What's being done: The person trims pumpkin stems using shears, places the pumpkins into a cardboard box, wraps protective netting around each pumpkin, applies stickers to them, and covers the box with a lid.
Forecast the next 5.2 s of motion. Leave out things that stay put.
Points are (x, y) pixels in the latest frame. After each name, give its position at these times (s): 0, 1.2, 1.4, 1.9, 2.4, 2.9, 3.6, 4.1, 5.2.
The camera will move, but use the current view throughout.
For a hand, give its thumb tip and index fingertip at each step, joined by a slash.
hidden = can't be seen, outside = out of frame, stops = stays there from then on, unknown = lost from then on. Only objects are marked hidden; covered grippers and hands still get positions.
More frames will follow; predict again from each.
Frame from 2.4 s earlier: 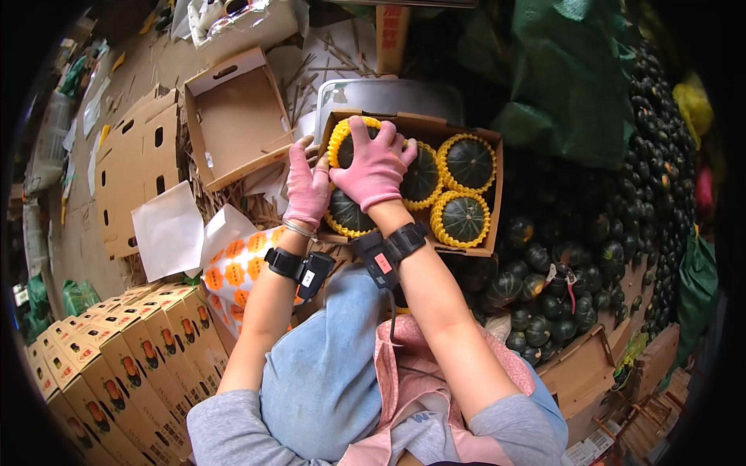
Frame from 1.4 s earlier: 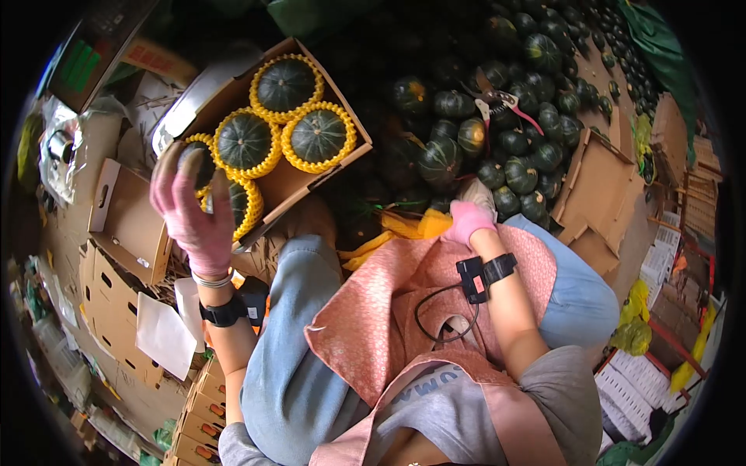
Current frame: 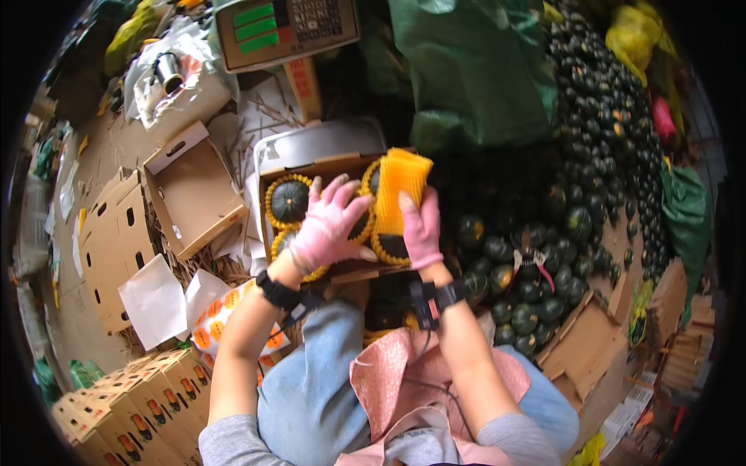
yellow foam net sleeve: (400, 200) (366, 245) (372, 243) (339, 263) (361, 258) hidden hidden (329, 267) (329, 267)
yellow foam net sleeve: (406, 184) (356, 210) (356, 210) (356, 210) (376, 205) (334, 240) (335, 242) (310, 222) (318, 181)
blank white backing sheet: (154, 301) (154, 301) (154, 301) (154, 301) (154, 301) (154, 301) (154, 301) (154, 301) (177, 306)
left hand: (370, 253)/(366, 199) (340, 223)/(354, 228) (355, 243)/(374, 232) (334, 249)/(329, 212) (349, 267)/(349, 263) (364, 251)/(353, 237) (328, 231)/(340, 217) (317, 220)/(303, 184) (218, 307)/(195, 297)
right hand: (404, 195)/(412, 184) (407, 250)/(389, 222) (392, 223)/(378, 215) (361, 271)/(347, 254) (400, 228)/(405, 214) (378, 239)/(374, 231) (388, 233)/(376, 212) (332, 233)/(331, 196) (336, 180)/(330, 172)

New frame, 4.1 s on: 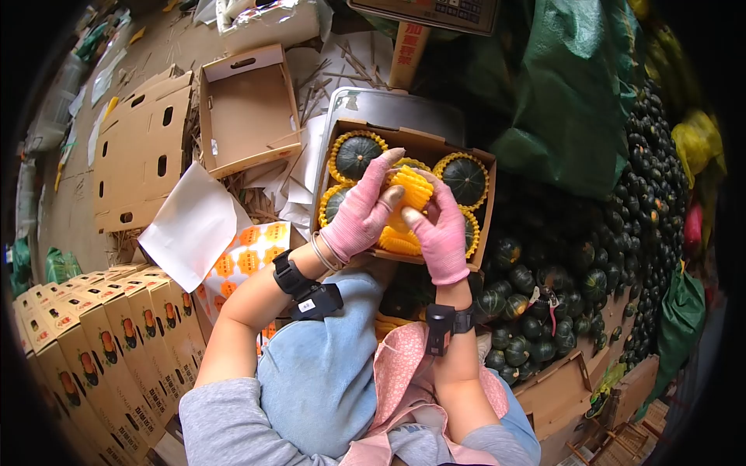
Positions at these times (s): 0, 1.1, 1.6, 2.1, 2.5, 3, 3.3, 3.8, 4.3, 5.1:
yellow foam net sleeve: (409, 190) (401, 150) (404, 148) (416, 151) stops
blank white backing sheet: (189, 226) (187, 224) (216, 118) (297, 96) stops
sheet of orange stickers: (247, 254) (247, 254) (247, 254) (249, 268) (245, 271) (266, 270) (291, 277) (333, 277) (340, 263) (341, 278)
orange sticker: hidden hidden hidden hidden hidden hidden hidden hidden (356, 287) (353, 206)
left hand: (399, 189)/(400, 148) (231, 238)/(210, 221) (231, 111)/(230, 108) (254, 288)/(239, 232) (212, 284)/(227, 295) (266, 304)/(274, 274) (305, 251)/(321, 250) (341, 281)/(335, 282) (324, 240)/(320, 242) (339, 251)/(341, 243)
right hand: (408, 207)/(419, 171) (414, 156)/(411, 146) (416, 172)/(409, 151) (354, 283)/(351, 272) (382, 285)/(377, 273) (347, 289)/(357, 243) (364, 278)/(343, 239) (380, 278)/(368, 261) (384, 278)/(373, 269) (368, 179)/(378, 159)

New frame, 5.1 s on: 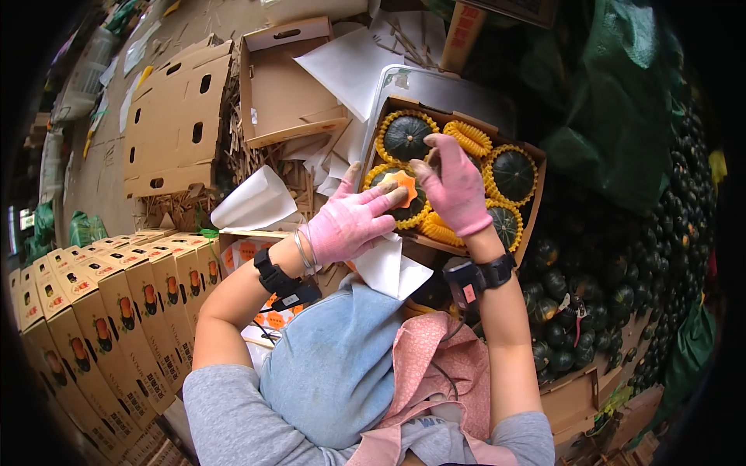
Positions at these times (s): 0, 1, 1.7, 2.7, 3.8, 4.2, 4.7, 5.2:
sheet of orange stickers: (382, 263) (377, 217) (382, 221) (411, 240) (417, 207) (424, 209) (438, 244) (435, 256)
orange sticker: hidden hidden hidden (476, 311) (460, 174) stops
orange sticker: hidden hidden hidden hidden (455, 249) (472, 253) (489, 265) (508, 240)
left hand: (380, 233)/(383, 225) (402, 186)/(391, 182) (380, 191)/(373, 186) (368, 198)/(357, 196) (357, 158)/(363, 163) (375, 234)/(380, 175) (385, 220)/(372, 209) (381, 206)/(375, 209)
right hand: (419, 161)/(431, 141) (409, 234)/(411, 225) (412, 243)/(410, 230) (498, 309)/(496, 297) (454, 283)/(496, 214) (467, 268)/(486, 235) (492, 273)/(504, 265) (524, 241)/(537, 219)

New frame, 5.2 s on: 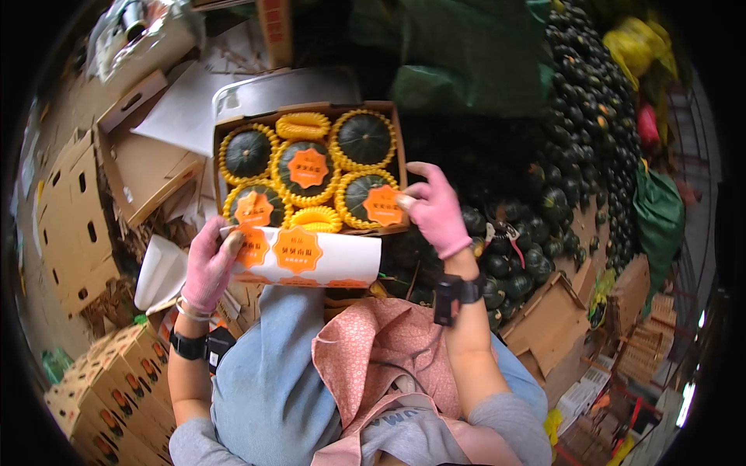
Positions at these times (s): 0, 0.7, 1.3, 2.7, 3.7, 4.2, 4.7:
sheet of orange stickers: (305, 257) (292, 252) (280, 254) (233, 251) hidden hidden hidden
cardboard box lid: (140, 157) (140, 157) (140, 157) (140, 157) (140, 157) (145, 147) (102, 153)
left hand: (238, 235)/(234, 239) (244, 241)/(238, 241) (242, 229)/(234, 235) (192, 232)/(210, 241) (209, 226)/(194, 188) (121, 211)/(131, 217) (108, 243)/(83, 252)
right hand: (399, 199)/(407, 170) (363, 196)/(366, 165) (377, 140)/(390, 115) (219, 237)/(212, 233) (248, 149)/(258, 124) (239, 159)/(236, 153) (234, 189)/(226, 163)

